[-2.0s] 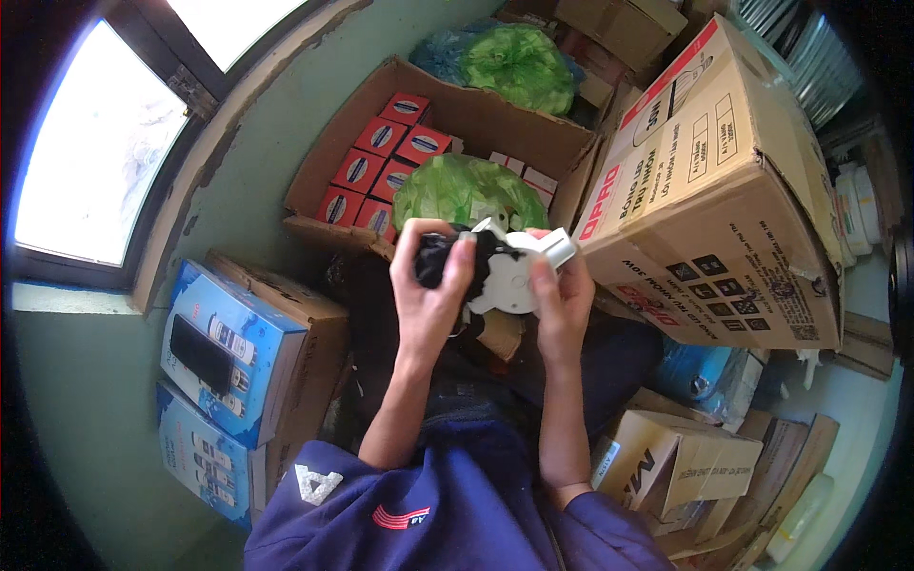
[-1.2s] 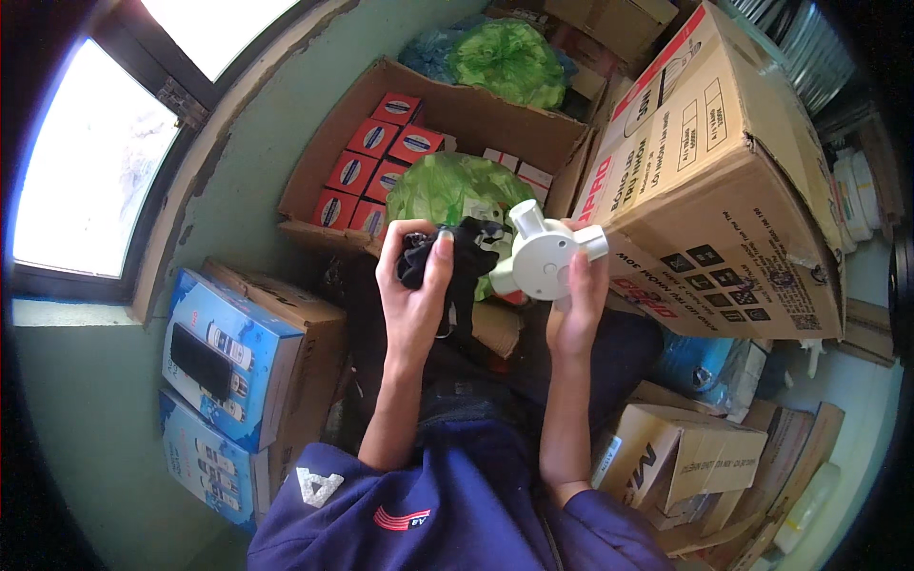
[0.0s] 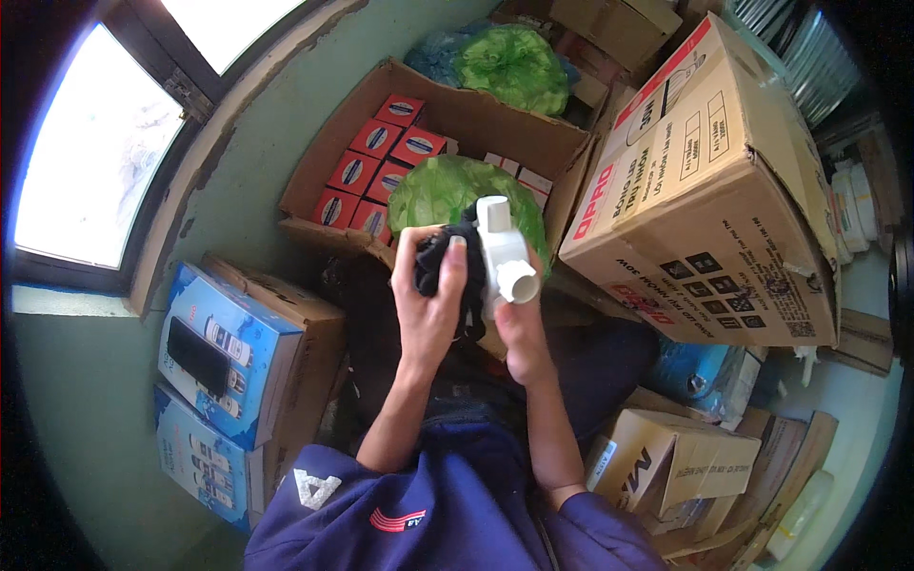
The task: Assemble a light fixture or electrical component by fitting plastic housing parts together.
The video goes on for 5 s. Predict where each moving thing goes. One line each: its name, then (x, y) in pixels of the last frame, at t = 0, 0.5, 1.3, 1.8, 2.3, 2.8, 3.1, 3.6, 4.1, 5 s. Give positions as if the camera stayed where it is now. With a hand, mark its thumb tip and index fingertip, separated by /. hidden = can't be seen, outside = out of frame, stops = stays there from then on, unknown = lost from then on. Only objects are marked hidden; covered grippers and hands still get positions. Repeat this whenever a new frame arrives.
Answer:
black cloth: (450, 267) (439, 261) (448, 262) (427, 266) (414, 262) (459, 268) (458, 263) (483, 277) (465, 270) (451, 271)
white round junction box: (503, 254) (537, 259) (524, 270) (501, 293) (491, 280) (516, 264) (513, 282) (545, 264) (522, 258) (506, 265)
left hand: (461, 245)/(450, 240) (440, 233)/(432, 230) (477, 263)/(459, 233) (442, 243)/(432, 233) (434, 245)/(411, 227) (443, 238)/(456, 229) (451, 240)/(455, 234) (467, 247)/(473, 246) (449, 238)/(461, 226) (447, 230)/(447, 227)
right hand: (495, 302)/(511, 232) (603, 267)/(546, 220) (578, 255)/(536, 235) (519, 326)/(520, 264) (511, 295)/(515, 257) (512, 284)/(528, 258) (513, 303)/(527, 275) (567, 269)/(560, 246) (563, 261)/(524, 231) (502, 292)/(519, 250)

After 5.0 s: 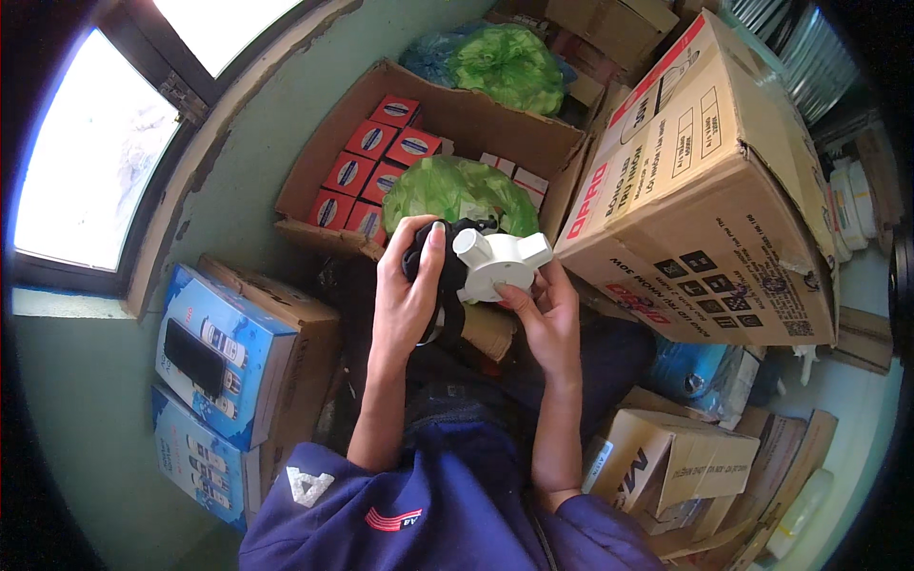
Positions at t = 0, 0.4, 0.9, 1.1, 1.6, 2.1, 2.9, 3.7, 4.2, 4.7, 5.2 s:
black cloth: (444, 271) (435, 273) (437, 265) (459, 280) (469, 271) (449, 279) (458, 265) (349, 242) (425, 253) (483, 263) (544, 341)
white round junction box: (500, 266) (487, 270) (530, 254) (516, 258) (525, 246) (486, 252) (499, 273) hidden hidden hidden hidden
left hand: (440, 231)/(441, 228) (426, 228)/(437, 234) (407, 223)/(432, 225) (437, 230)/(455, 238) (455, 235)/(469, 240) (413, 228)/(445, 221) (472, 270)/(469, 238) (337, 236)/(328, 204) unknown
right hand: (496, 292)/(513, 250) (498, 293)/(515, 255) (526, 282)/(534, 243) (507, 288)/(528, 247) (508, 280)/(533, 250) (503, 280)/(508, 241) (503, 294)/(502, 254) (457, 243)/(473, 217) (413, 218)/(425, 201) (505, 266)/(477, 256) (560, 323)/(544, 316)

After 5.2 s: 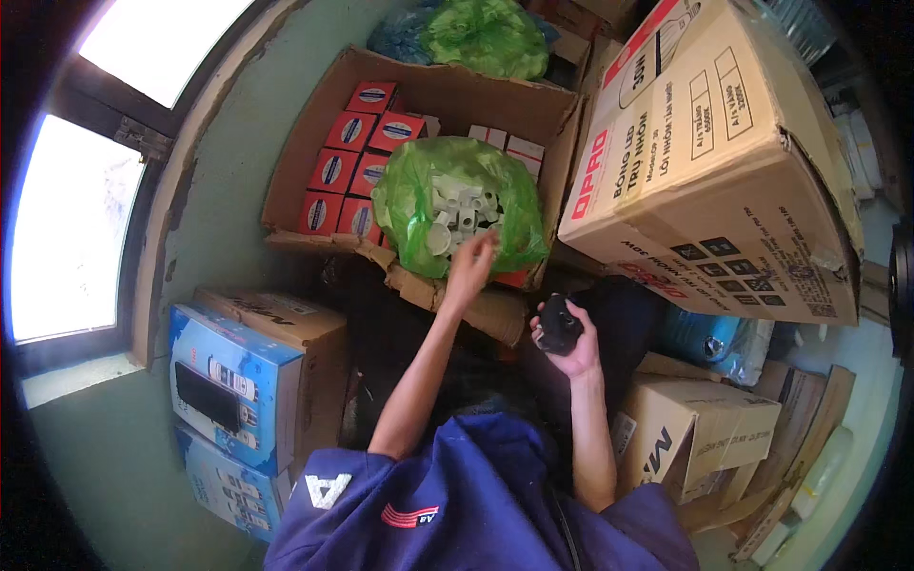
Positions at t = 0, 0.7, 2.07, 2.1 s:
black cloth: (557, 324) (589, 345) (586, 337) (584, 338)
left hand: (500, 254)/(502, 242) (494, 247)/(498, 221) (498, 241)/(507, 219) (498, 240)/(507, 217)
right hand: (572, 304)/(555, 298) (610, 329)/(594, 317) (611, 319)/(592, 307) (610, 319)/(590, 308)

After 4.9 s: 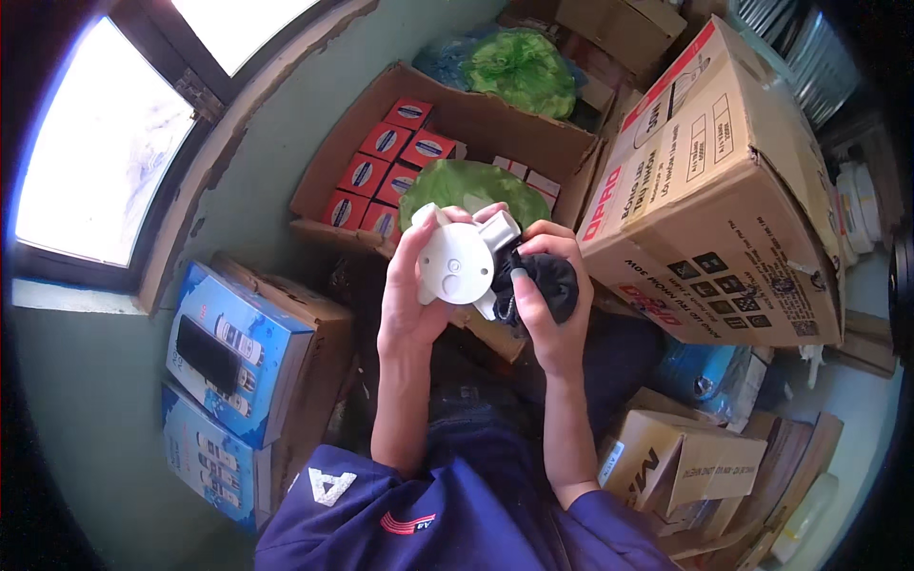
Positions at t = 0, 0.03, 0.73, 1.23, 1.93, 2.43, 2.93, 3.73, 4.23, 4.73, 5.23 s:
black cloth: (538, 287) (540, 287) (588, 271) (527, 287) (575, 261) (557, 274) (520, 288) (548, 259) (571, 263) (535, 279) (567, 256)
white round junction box: (460, 261) (461, 263) (478, 285) (462, 290) (510, 214) (486, 238) (482, 221) (472, 261) (480, 275) (464, 283) (494, 218)
left hand: (421, 214)/(468, 206) (424, 215)/(469, 209) (473, 245)/(498, 241) (444, 235)/(475, 241) (483, 233)/(474, 188) (481, 227)/(470, 195) (473, 219)/(456, 189) (472, 250)/(463, 214) (494, 281)/(490, 237) (477, 269)/(485, 226) (454, 218)/(448, 192)
right hand: (513, 280)/(526, 256) (515, 276)/(527, 254) (588, 266)/(591, 233) (494, 326)/(517, 248) (532, 251)/(571, 229) (532, 267)/(552, 235) (490, 284)/(532, 248) (505, 263)/(543, 226) (555, 259)/(580, 214) (494, 304)/(522, 247) (530, 246)/(554, 225)

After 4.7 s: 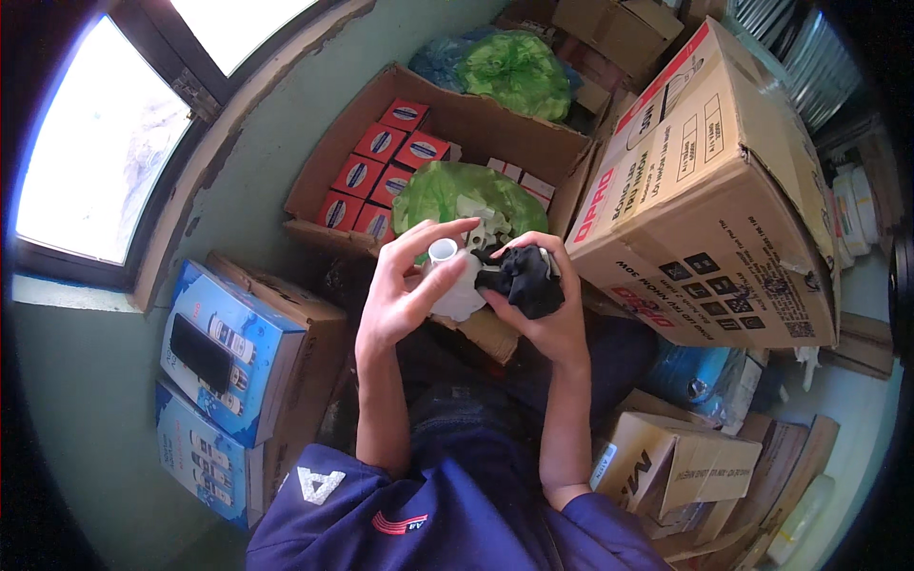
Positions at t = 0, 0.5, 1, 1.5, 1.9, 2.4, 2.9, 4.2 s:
black cloth: (526, 280) (558, 257) (544, 265) (558, 243) (546, 262) (540, 268) (557, 256) (507, 247)
white round junction box: (454, 283) (485, 218) (472, 238) (472, 258) (469, 243) (472, 248) (443, 247) (461, 252)
left hand: (468, 269)/(475, 226) (445, 218)/(440, 192) (482, 242)/(466, 195) (477, 247)/(453, 218) (448, 221)/(436, 183) (451, 225)/(446, 173) (426, 228)/(440, 185) (422, 208)/(474, 201)
right hand: (485, 304)/(513, 248) (521, 246)/(546, 226) (515, 254)/(546, 225) (524, 253)/(561, 205) (506, 269)/(547, 226) (504, 267)/(535, 231) (522, 263)/(549, 226) (476, 269)/(491, 216)

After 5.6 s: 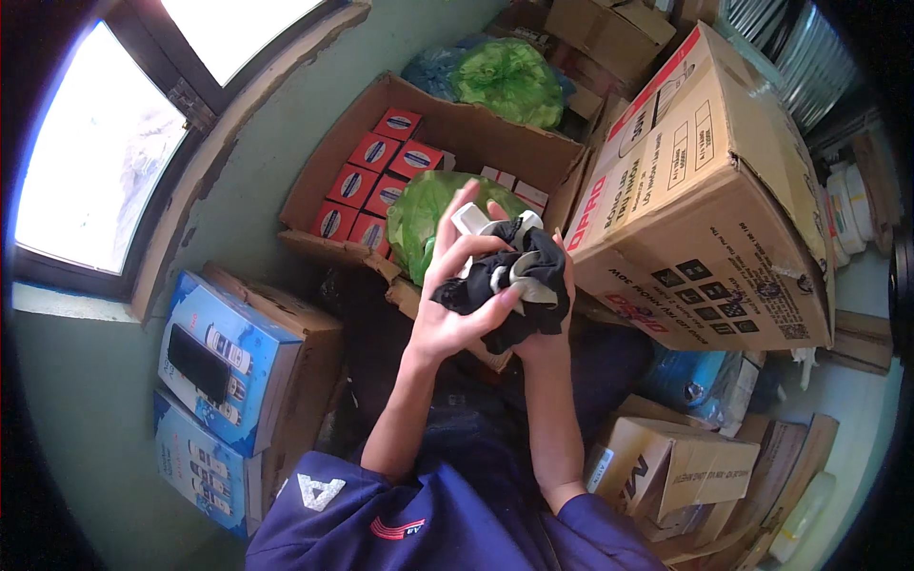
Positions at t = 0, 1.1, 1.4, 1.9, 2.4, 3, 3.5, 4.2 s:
black cloth: (507, 285) (457, 264) (449, 278) (452, 267) (405, 256) (436, 252) (449, 264) (452, 261)
white round junction box: (493, 233) (536, 282) (521, 291) (538, 280) (490, 277) (509, 262) (526, 248) (531, 261)
left hand: (514, 297)/(508, 253) (462, 253)/(444, 228) (469, 264)/(455, 236) (454, 250)/(438, 228) (375, 247)/(367, 218) (431, 233)/(421, 219) (393, 248)/(419, 220) (445, 249)/(436, 222)
right hand: (563, 237)/(504, 215) (577, 274)/(545, 232) (544, 296)/(528, 244) (572, 274)/(553, 234) (501, 296)/(517, 252) (514, 281)/(533, 255) (539, 271)/(548, 228) (524, 283)/(541, 244)

